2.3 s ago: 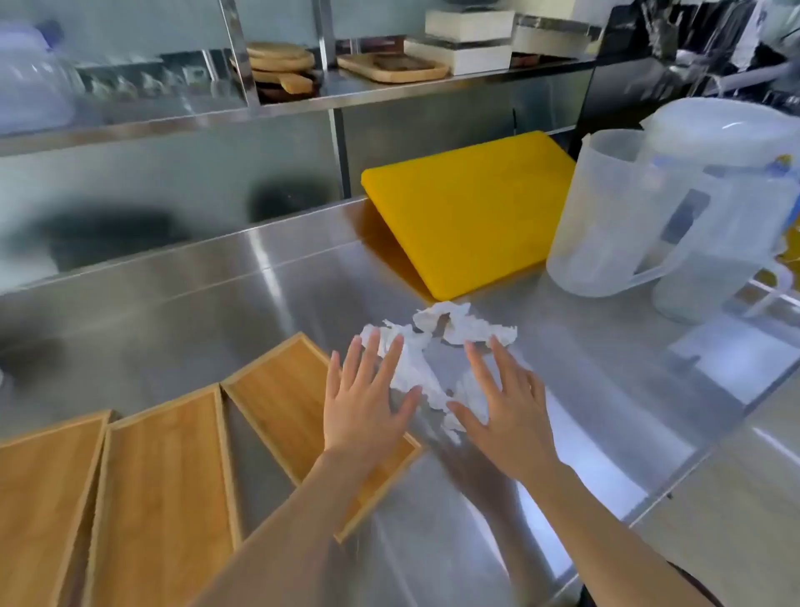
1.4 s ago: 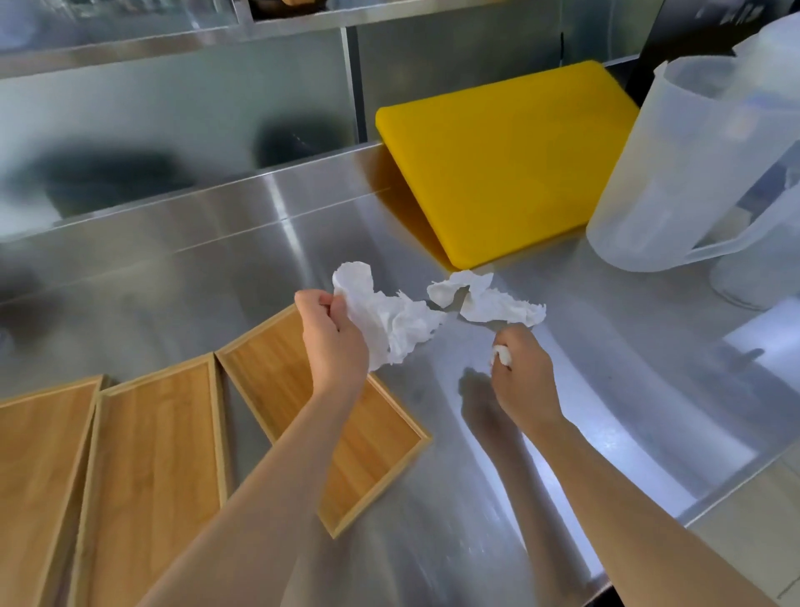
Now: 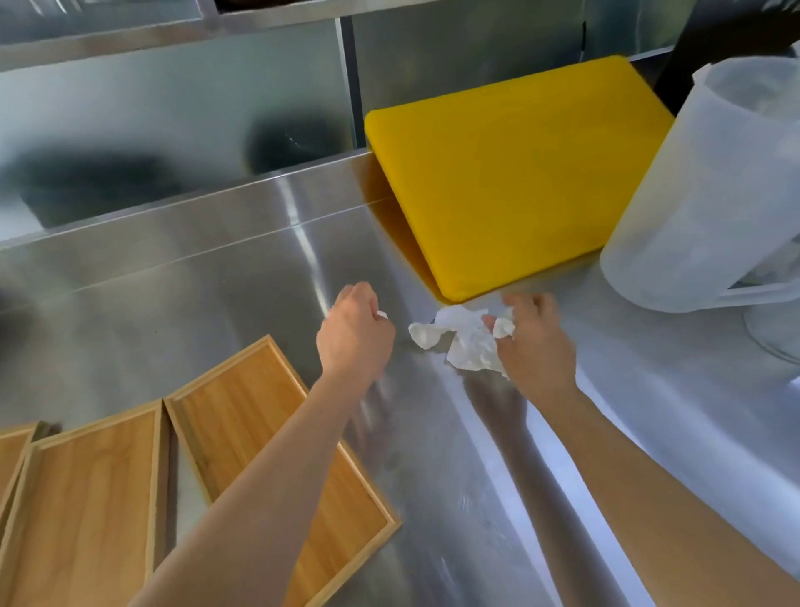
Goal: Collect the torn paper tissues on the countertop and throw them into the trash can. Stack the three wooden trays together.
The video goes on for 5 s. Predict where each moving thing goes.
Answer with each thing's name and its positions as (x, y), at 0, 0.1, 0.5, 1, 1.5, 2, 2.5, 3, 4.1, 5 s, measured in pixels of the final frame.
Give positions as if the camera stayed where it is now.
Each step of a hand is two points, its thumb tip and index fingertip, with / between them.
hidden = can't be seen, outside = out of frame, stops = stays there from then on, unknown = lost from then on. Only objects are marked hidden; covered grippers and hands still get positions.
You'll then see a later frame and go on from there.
large torn white tissue: (381, 315) (381, 330) (380, 378) (483, 483) outside outside outside outside hidden hidden
small torn white tissue: (502, 328) (500, 347) (521, 385) (667, 435) outside outside outside outside hidden hidden
torn white tissue strip: (460, 338) (460, 338) (470, 341) (522, 375) (742, 596) outside outside outside hidden hidden
rectangular wooden tray: (278, 473) (278, 473) (278, 473) (278, 473) (278, 473) (278, 473) (278, 473) (278, 473) (278, 473) (280, 498)
left hand: (364, 317)/(374, 319) (390, 291)/(398, 289) (450, 343)/(447, 333) (506, 385)/(494, 378) (695, 588)/(684, 580) outside outside outside (410, 523)/(377, 462) (232, 575)/(233, 559)
right hand: (490, 323)/(508, 306) (469, 344)/(504, 320) (513, 370)/(520, 373) (652, 398)/(683, 456) outside outside outside outside (581, 590)/(586, 490) (335, 536)/(374, 506)

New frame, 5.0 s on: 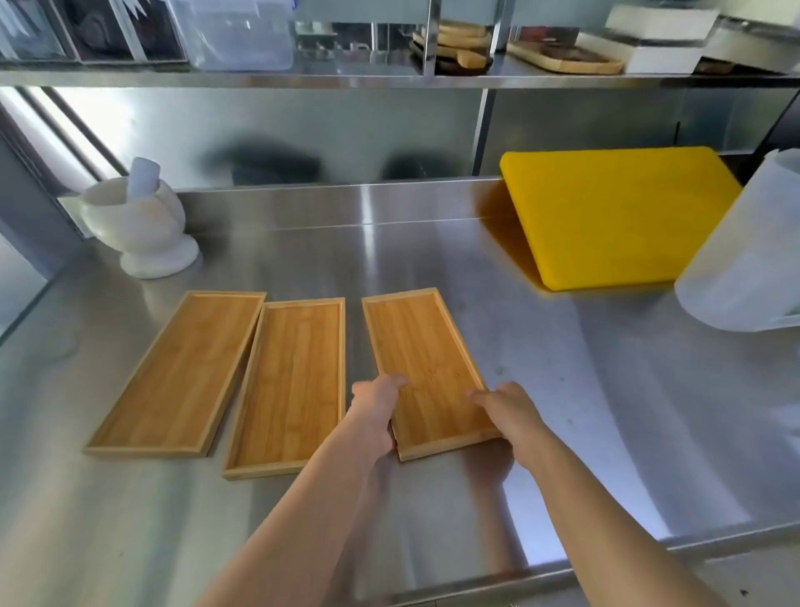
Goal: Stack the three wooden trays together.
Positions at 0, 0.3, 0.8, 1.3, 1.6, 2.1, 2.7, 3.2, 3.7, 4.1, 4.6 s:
rectangular wooden tray: (425, 367) (425, 359) (328, 314) (284, 372) (280, 377) (296, 373) (330, 365) (333, 362) (330, 362) (324, 362) (276, 373)
rectangular wooden tray: (294, 382) (294, 382) (294, 382) (294, 382) (294, 382) (320, 464) (354, 453) (346, 452) (339, 451) (328, 448) (280, 445)
left hand: (410, 382)/(397, 388) (399, 377)/(393, 384) (281, 351)/(280, 380) (239, 402)/(232, 426) (234, 409)/(228, 431) (257, 405)/(252, 379) (326, 434)/(299, 384) (322, 458)/(302, 398) (320, 457)/(299, 402) (320, 453)/(302, 401) (160, 397)/(120, 378)
right hand: (468, 388)/(487, 390) (470, 375)/(478, 389) (377, 352)/(395, 378) (336, 398)/(345, 425) (333, 409)/(345, 430) (331, 405)/(358, 380) (363, 423)/(399, 371) (364, 445)/(394, 372) (370, 447)/(402, 378) (365, 447)/(400, 381) (194, 405)/(237, 366)

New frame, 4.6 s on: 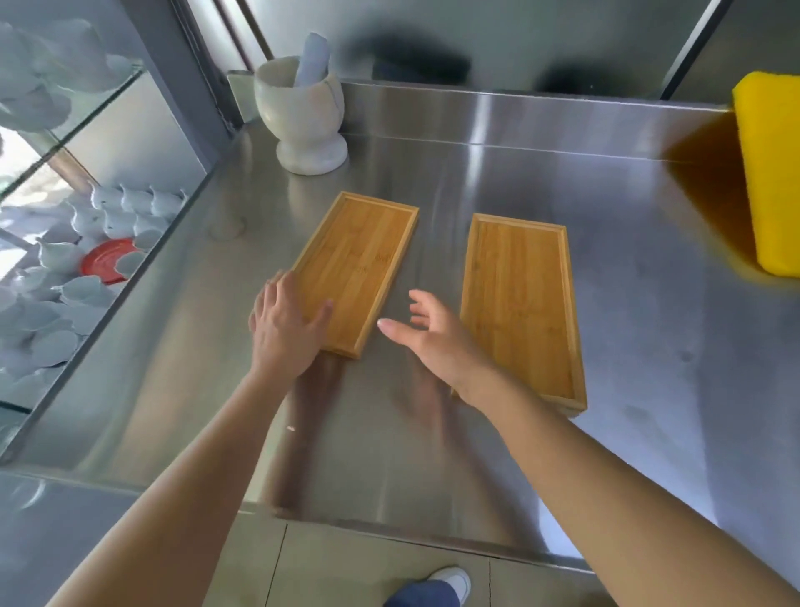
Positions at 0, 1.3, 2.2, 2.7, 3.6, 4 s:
rectangular wooden tray: (521, 307) (521, 307) (521, 307) (547, 396) stops
rectangular wooden tray: (350, 269) (474, 247) (527, 299) stops
left hand: (328, 300)/(293, 272) (408, 270)/(398, 310) (495, 345)/(463, 302) (478, 388)/(464, 317) (477, 381)/(460, 324) (475, 393)/(460, 326)
right hand: (376, 319)/(406, 287) (526, 282)/(530, 316) (555, 346)/(573, 320) (549, 401)/(578, 344) (553, 400)/(581, 353) (550, 406)/(583, 354)

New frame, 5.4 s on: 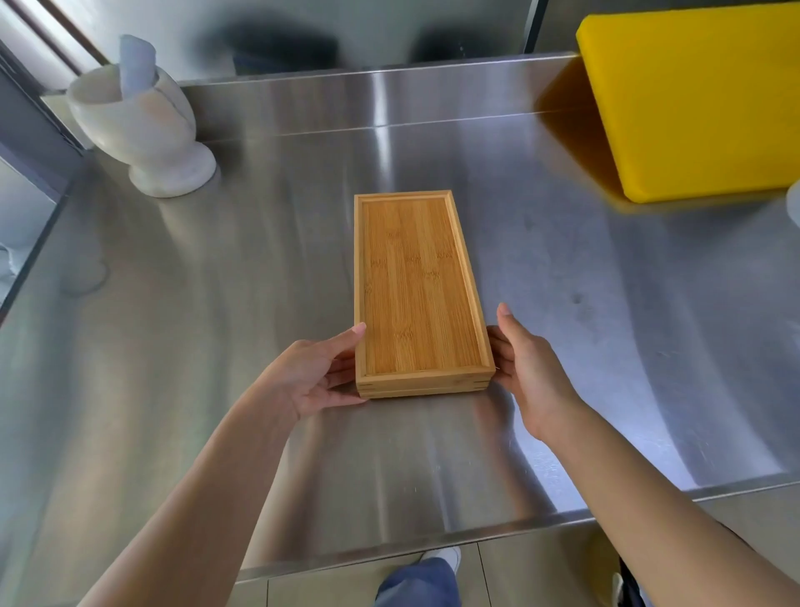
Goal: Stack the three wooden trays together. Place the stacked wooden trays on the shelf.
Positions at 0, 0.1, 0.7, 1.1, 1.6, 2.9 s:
rectangular wooden tray: (424, 386) (420, 385) (412, 339) (416, 220) outside outside
rectangular wooden tray: (424, 393) (420, 391) (412, 352) (417, 234) outside outside
rectangular wooden tray: (416, 284) (414, 283) (407, 252) (408, 122) outside outside
left hand: (370, 333)/(372, 352) (366, 332)/(368, 350) (349, 277)/(372, 302) (341, 147)/(373, 174) outside outside
right hand: (495, 308)/(462, 333) (489, 312)/(460, 335) (469, 279)/(449, 300) (479, 151)/(454, 182) outside outside

